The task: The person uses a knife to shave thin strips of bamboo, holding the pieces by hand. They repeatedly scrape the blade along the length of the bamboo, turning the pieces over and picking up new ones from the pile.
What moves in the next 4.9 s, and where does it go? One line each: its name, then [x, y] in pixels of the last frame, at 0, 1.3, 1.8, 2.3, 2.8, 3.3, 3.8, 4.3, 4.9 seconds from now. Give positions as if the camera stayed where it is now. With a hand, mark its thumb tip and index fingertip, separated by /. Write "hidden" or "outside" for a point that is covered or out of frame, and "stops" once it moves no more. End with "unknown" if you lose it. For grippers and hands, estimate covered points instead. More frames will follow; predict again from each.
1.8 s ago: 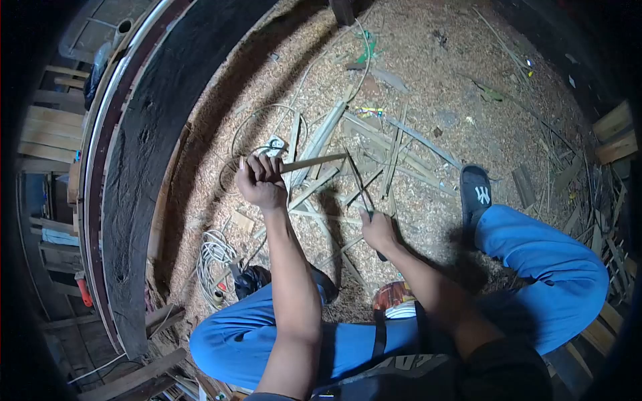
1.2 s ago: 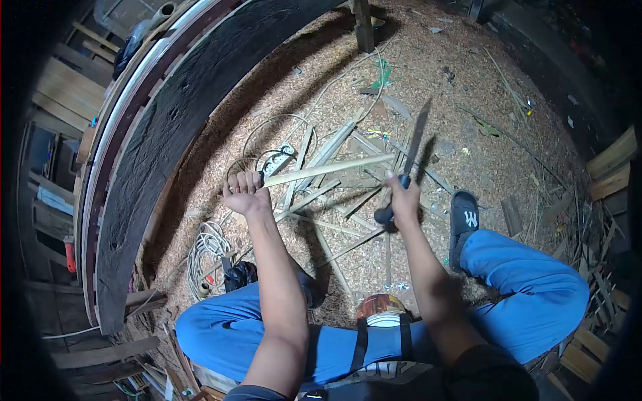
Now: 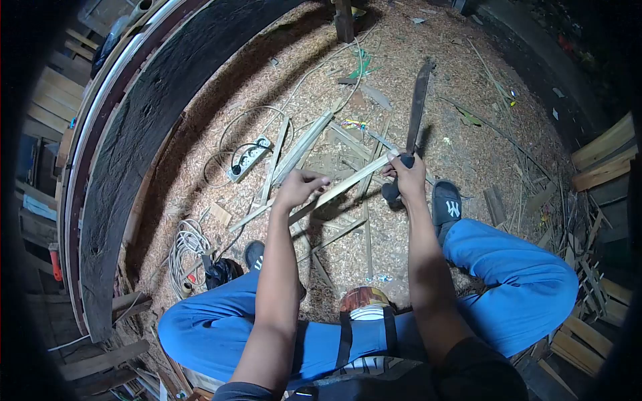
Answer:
bamboo strip: [339, 188] [299, 166] [282, 164] [280, 167] [287, 163] [282, 159] stops
long knife with black handle: [412, 132] [400, 138] [360, 165] [324, 197] [291, 181] [318, 185] [312, 198] [326, 184] [337, 188]
left hand: [327, 178]/[325, 178] [288, 149]/[290, 152] [265, 151]/[264, 152] [225, 171]/[250, 163] [233, 161]/[250, 169] [228, 158]/[246, 166] [223, 161]/[240, 169] [223, 157]/[241, 163] [230, 149]/[247, 160]
right hand: [390, 153]/[395, 150] [381, 156]/[382, 156] [351, 188]/[355, 191] [325, 205]/[326, 207] [307, 213]/[313, 210] [324, 212]/[331, 214] [318, 212]/[325, 212] [329, 206]/[338, 211] [337, 210]/[345, 220]

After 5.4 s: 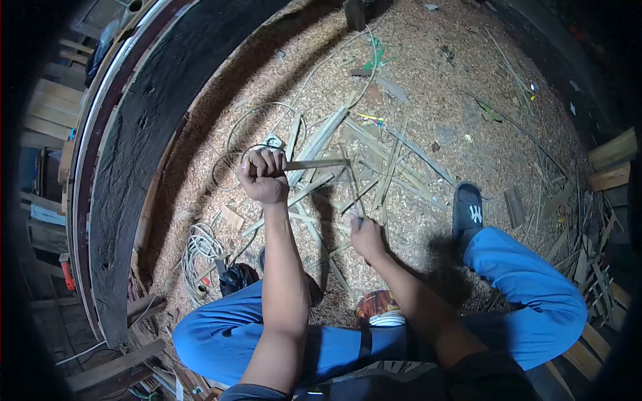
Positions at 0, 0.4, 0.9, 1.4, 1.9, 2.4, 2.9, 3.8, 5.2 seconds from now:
bamboo strip: [298, 165] [302, 162] [303, 169] [299, 175] [300, 166] [309, 155] stops
long knife with black handle: [354, 192] [361, 193] [316, 186] [329, 196] [330, 182] [317, 171] [335, 175] [327, 182] [349, 196]
left hand: [241, 157]/[259, 170] [244, 152]/[261, 166] [240, 171]/[267, 173] [229, 185]/[256, 182] [234, 163]/[254, 168] [247, 133]/[269, 153] [242, 145]/[265, 161] [240, 148]/[263, 162] [246, 138]/[260, 162]
right hand: [352, 214]/[358, 225] [355, 212]/[362, 222] [330, 219]/[336, 222] [336, 223]/[346, 222] [339, 215]/[348, 214] [332, 210]/[338, 210] [337, 211]/[342, 208] [344, 216]/[348, 218] [344, 224]/[350, 227]

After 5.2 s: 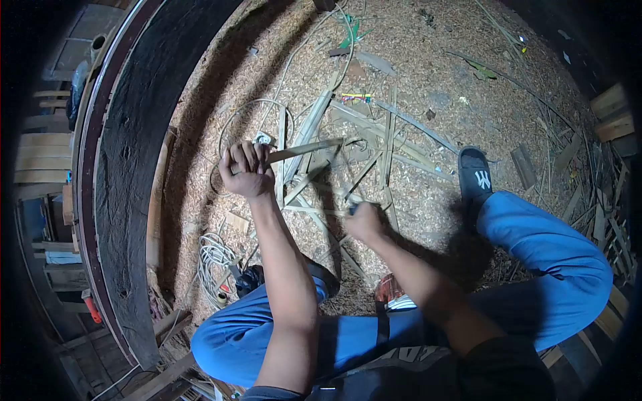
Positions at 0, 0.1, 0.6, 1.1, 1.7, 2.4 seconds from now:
long knife with black handle: [346, 181] [350, 177] [345, 179] [357, 177] [325, 179] [351, 180]
left hand: [221, 147]/[240, 167] [224, 146]/[244, 167] [233, 136]/[253, 160] [230, 141]/[250, 162] [228, 153]/[250, 168] [216, 163]/[238, 176]
right hand: [346, 211]/[352, 213] [355, 209]/[362, 214] [349, 212]/[357, 215] [351, 204]/[357, 206] [343, 215]/[350, 217] [360, 213]/[364, 212]

